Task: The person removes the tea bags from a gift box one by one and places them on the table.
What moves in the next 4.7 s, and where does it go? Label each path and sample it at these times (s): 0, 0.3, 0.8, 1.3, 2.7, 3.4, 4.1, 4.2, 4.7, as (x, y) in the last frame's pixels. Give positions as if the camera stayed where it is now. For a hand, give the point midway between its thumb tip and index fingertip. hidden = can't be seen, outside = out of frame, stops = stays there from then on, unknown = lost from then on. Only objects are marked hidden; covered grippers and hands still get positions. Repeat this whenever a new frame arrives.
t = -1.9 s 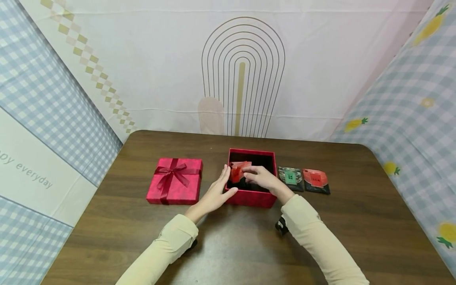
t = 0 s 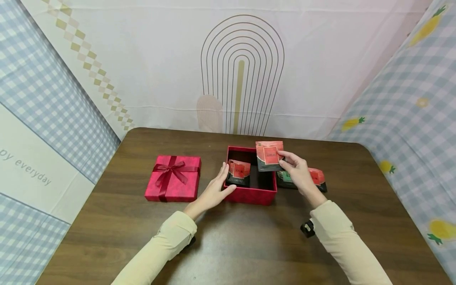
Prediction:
red and black tea bag: (269, 156) (283, 156) (299, 161) (317, 168) (340, 181) stops
right hand: (280, 156) (292, 157) (308, 162) (326, 167) (352, 182) (334, 169) (285, 159) (275, 159) (248, 163)

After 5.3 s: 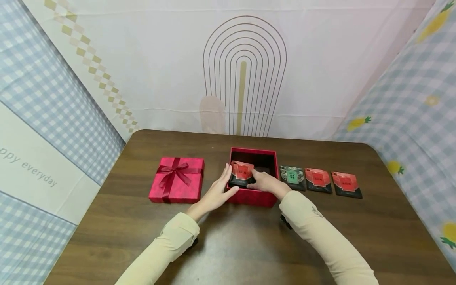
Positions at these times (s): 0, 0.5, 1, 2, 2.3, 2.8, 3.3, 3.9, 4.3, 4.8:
red and black tea bag: (242, 174) (242, 175) (241, 170) (246, 162) (254, 162) (272, 165) (291, 170) (298, 191) (297, 201) (295, 203)
right hand: (249, 176) (249, 175) (245, 172) (253, 161) (262, 161) (280, 164) (301, 168) (308, 190) (305, 200) (303, 204)

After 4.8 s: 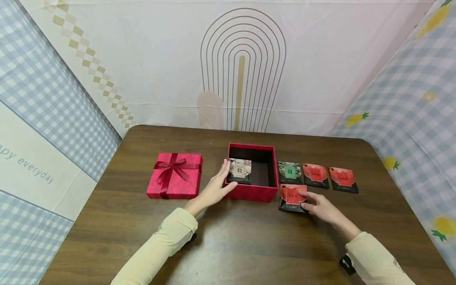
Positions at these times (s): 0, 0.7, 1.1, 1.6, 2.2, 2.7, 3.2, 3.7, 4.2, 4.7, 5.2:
beige floral tea bag: (240, 172) (240, 172) (240, 172) (240, 172) (240, 170) (239, 170) (239, 167) (238, 163) (241, 160) (246, 158) (253, 161)
right hand: (300, 199) (303, 199) (297, 174) (268, 160) (250, 165) (248, 170) (244, 168) (242, 166) (248, 164) (258, 163) (265, 164)

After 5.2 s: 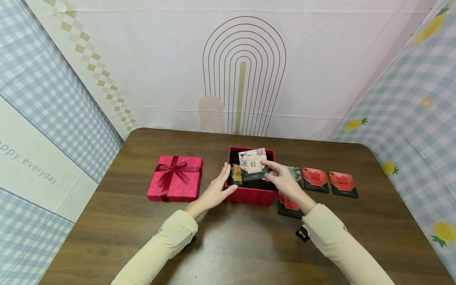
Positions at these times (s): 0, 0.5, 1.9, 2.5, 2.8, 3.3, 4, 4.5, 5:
beige floral tea bag: (253, 164) (262, 165) (298, 178) (317, 194) (323, 203) (321, 209) (320, 207) stops
right hand: (265, 167) (274, 169) (309, 182) (328, 198) (332, 206) (332, 213) (331, 212) (331, 205) (321, 191)

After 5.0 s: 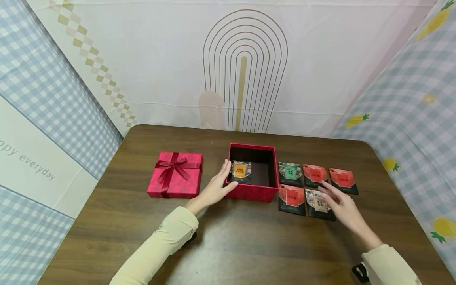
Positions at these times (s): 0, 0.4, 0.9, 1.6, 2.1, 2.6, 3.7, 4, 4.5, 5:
dark tea bag with orange label: (241, 172) (241, 172) (241, 172) (241, 172) (241, 172) (240, 172) (238, 164) (239, 163) (239, 162) (242, 159)
right hand: (321, 187) (301, 174) (277, 166) (257, 164) (247, 163) (246, 169) (240, 168) (242, 164) (244, 162) (248, 158)

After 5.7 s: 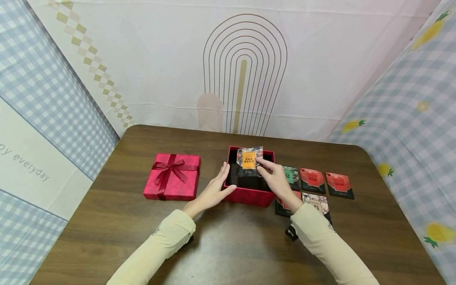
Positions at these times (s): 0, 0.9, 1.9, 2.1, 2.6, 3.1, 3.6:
dark tea bag with orange label: (249, 162) (257, 164) (284, 174) (293, 176) (310, 183) (319, 190) (329, 201)
right hand: (257, 162) (266, 163) (294, 174) (303, 177) (319, 185) (329, 192) (338, 201)

